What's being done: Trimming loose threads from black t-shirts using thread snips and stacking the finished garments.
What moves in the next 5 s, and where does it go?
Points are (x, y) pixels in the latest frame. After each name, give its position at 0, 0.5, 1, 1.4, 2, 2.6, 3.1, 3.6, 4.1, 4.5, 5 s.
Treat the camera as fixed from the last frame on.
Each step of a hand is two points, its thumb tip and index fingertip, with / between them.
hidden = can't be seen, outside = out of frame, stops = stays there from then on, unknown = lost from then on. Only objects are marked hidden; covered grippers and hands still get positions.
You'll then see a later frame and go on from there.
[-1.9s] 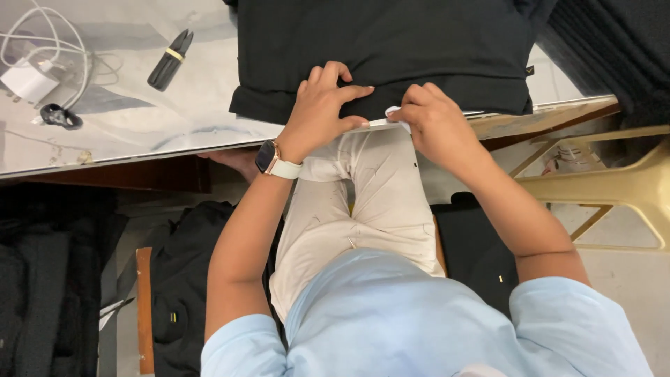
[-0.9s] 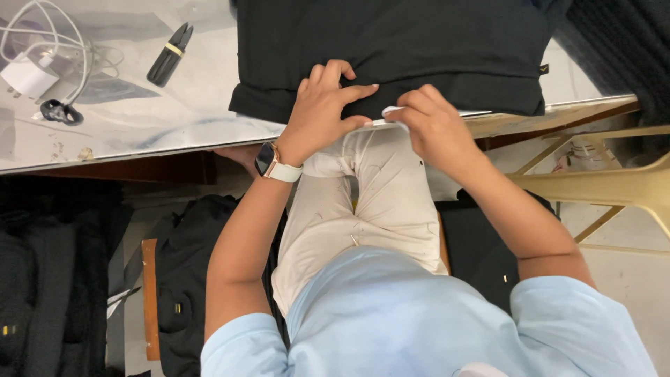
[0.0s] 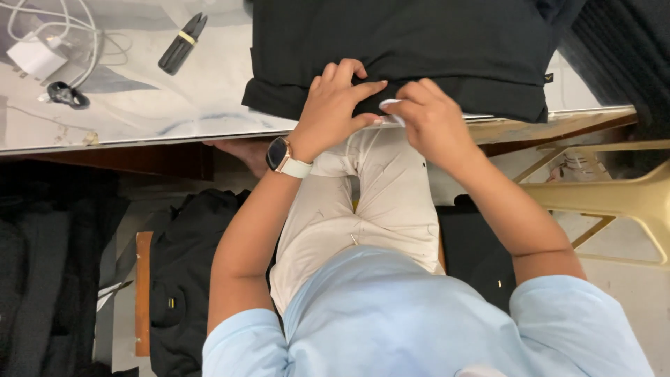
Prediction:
black t-shirt: (400, 48) (399, 53) (399, 56) (396, 57) (398, 58) (403, 51) (408, 44) (410, 36) (426, 26) (425, 33) (413, 42)
small white cloth: (393, 109) (405, 117) (417, 120) (409, 155) (408, 119) (405, 122) (335, 151) (123, 89) stops
left hand: (381, 120)/(384, 84) (369, 113)/(384, 91) (371, 120)/(385, 92) (371, 119)/(385, 93) (372, 122)/(386, 94) (373, 127)/(385, 98) (321, 154)/(331, 141) (308, 132)/(271, 76) (330, 111)/(328, 82) (321, 110)/(328, 118) (323, 97)/(318, 93)
right hand: (402, 103)/(386, 105) (416, 115)/(398, 116) (427, 116)/(405, 116) (419, 145)/(401, 147) (427, 119)/(406, 112) (420, 127)/(398, 123) (412, 162)/(417, 144) (465, 72)/(459, 83) (515, 47)/(526, 31) (416, 86)/(413, 96) (423, 76)/(423, 74)

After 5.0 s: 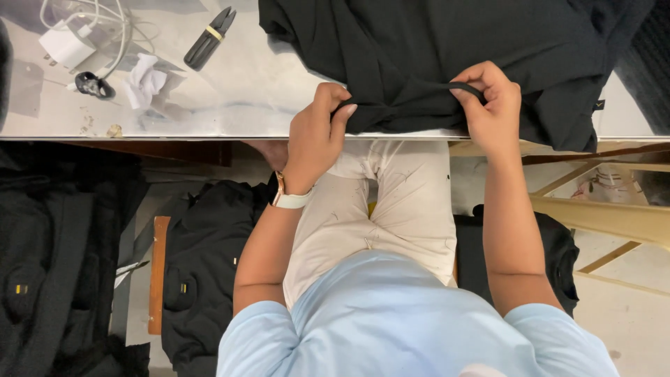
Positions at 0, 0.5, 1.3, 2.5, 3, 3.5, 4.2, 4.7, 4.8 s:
left hand: (347, 105)/(342, 99) (342, 108)/(343, 102) (256, 102)/(265, 95) (292, 65)/(290, 47) (291, 91)/(296, 84) (285, 80)/(277, 42) (275, 75)/(265, 28) (261, 67)/(248, 21) (271, 71)/(251, 27)
right hand: (457, 86)/(457, 85) (457, 86)/(453, 87) (600, 127)/(606, 111) (631, 101)/(604, 100) (586, 154)/(591, 157) (610, 107)/(597, 116) (613, 115)/(604, 118) (600, 107)/(611, 89) (571, 120)/(591, 94)

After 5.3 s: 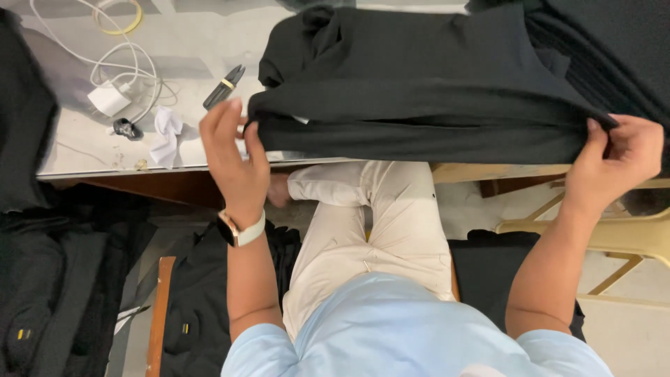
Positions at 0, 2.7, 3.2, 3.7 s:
black t-shirt: (419, 79) hidden hidden (391, 93)

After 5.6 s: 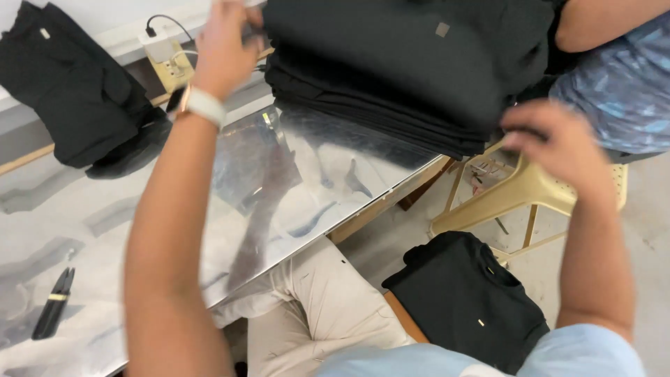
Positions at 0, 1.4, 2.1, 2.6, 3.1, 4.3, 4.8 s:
black t-shirt: (403, 52) (383, 71) stops
black t-shirt: outside outside outside outside (140, 238) (182, 248) (176, 251)
left hand: (257, 40)/(255, 15) outside outside/(288, 369) outside outside (123, 206)/(128, 205) (136, 211)/(134, 213)
right hand: (517, 129)/(516, 113) (294, 343)/(295, 332) (308, 325)/(285, 331) (352, 194)/(335, 191) (386, 128)/(386, 138) (170, 210)/(150, 165) (177, 212)/(150, 173)

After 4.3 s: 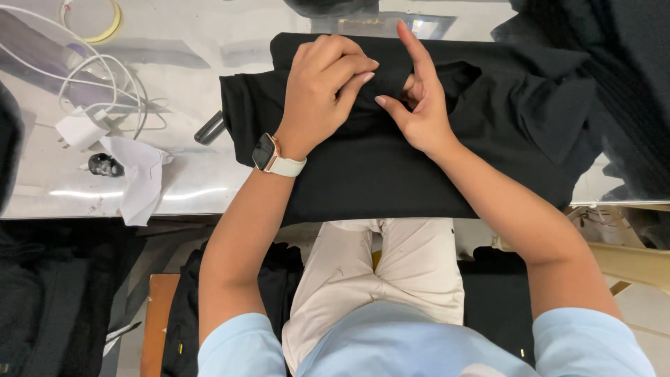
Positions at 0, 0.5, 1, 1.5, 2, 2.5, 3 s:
black thread snips: (211, 128) (211, 128) (213, 87) (216, 28) (356, 68) (364, 72) (333, 50)
left hand: (366, 67)/(374, 69) (374, 80)/(375, 83) (229, 98)/(209, 80) (213, 68)/(218, 44) (360, 73)/(355, 54) (364, 74)/(357, 59) (339, 58)/(334, 57)
right hand: (378, 94)/(404, 30) (381, 100)/(398, 41) (374, 96)/(385, 35) (388, 79)/(403, 34) (383, 84)/(400, 33) (383, 87)/(396, 40) (392, 83)/(403, 32)

